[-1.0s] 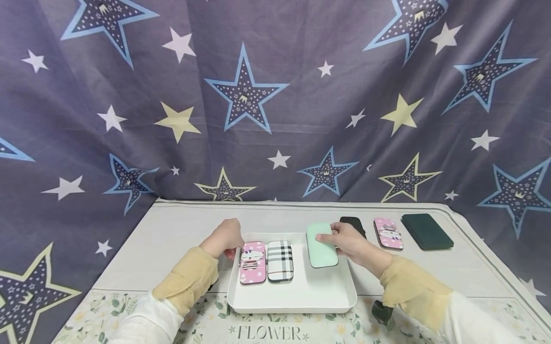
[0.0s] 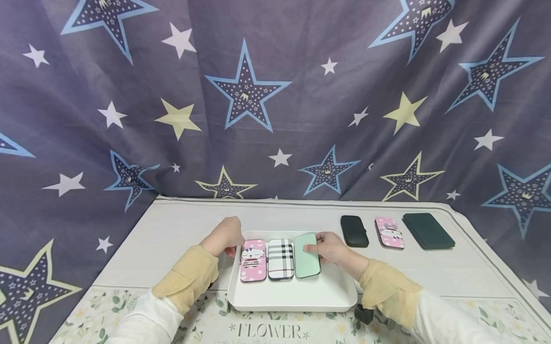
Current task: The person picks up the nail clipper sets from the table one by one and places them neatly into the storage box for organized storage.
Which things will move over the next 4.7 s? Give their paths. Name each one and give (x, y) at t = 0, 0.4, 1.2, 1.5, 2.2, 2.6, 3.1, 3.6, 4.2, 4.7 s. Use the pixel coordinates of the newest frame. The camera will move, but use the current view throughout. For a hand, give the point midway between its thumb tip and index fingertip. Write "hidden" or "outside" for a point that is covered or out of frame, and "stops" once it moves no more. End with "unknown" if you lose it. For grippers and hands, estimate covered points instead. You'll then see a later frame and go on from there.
right hand: (300, 243) (300, 245) (304, 251) (304, 252) (305, 253) (307, 250) (319, 225) (355, 181) (397, 174) (419, 184)

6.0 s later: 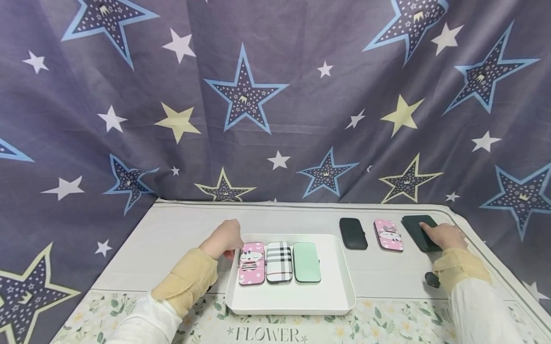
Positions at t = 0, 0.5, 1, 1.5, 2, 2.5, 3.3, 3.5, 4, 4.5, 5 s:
large dark green nail clipper case: (424, 232) (424, 232) (425, 231) (424, 231) (425, 222) (419, 205) (376, 191) (362, 187) (325, 201) (297, 218) (273, 237)
right hand: (425, 226) (427, 226) (426, 225) (425, 223) (427, 217) (413, 200) unknown

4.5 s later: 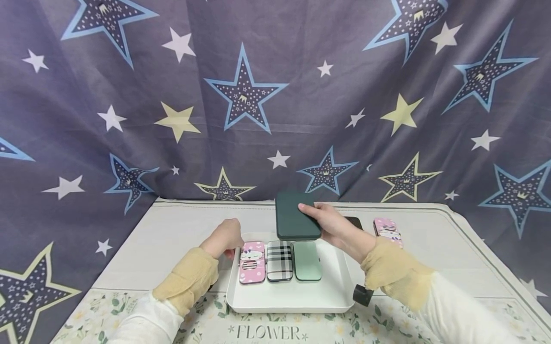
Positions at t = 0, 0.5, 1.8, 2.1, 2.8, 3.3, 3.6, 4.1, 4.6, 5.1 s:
large dark green nail clipper case: (298, 217) (274, 237) (256, 257) stops
right hand: (293, 208) (271, 228) (258, 249) (257, 249) (260, 249) (261, 250) (262, 250) (266, 250) (275, 226) (295, 192)

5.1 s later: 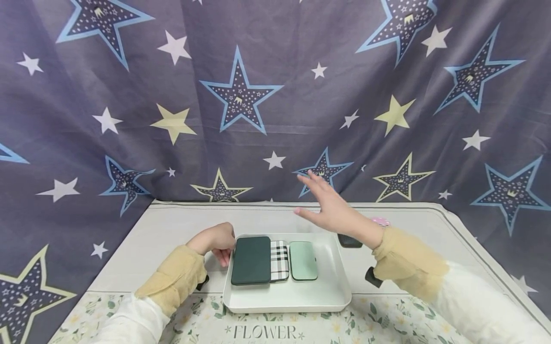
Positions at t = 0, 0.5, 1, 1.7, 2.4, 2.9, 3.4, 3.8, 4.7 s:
right hand: (290, 192) (326, 173) (361, 169) (388, 194) (382, 219) (375, 216) (373, 217) (371, 219) (376, 222)

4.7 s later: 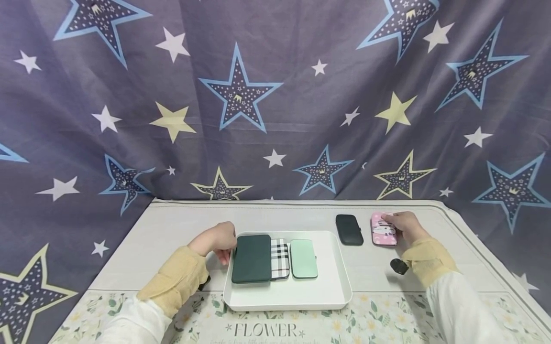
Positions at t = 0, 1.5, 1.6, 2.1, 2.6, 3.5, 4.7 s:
pink cartoon nail clipper case: (384, 229) (349, 210) (343, 211) (316, 219) (297, 235) (284, 253) (284, 255)
right hand: (377, 220) (341, 199) (335, 200) (310, 206) (291, 221) (278, 239) (279, 243)

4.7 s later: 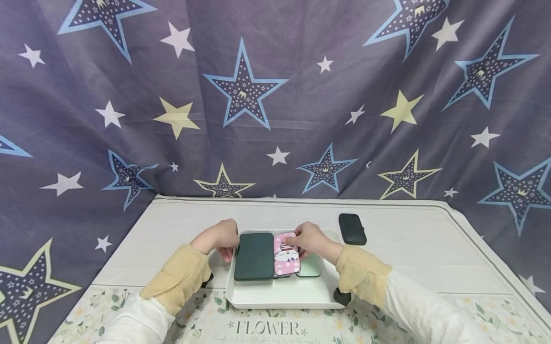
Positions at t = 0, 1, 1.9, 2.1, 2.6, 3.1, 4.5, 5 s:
right hand: (281, 242) (283, 242) (300, 195) (307, 186) (322, 183) (336, 187) (345, 217) (345, 216)

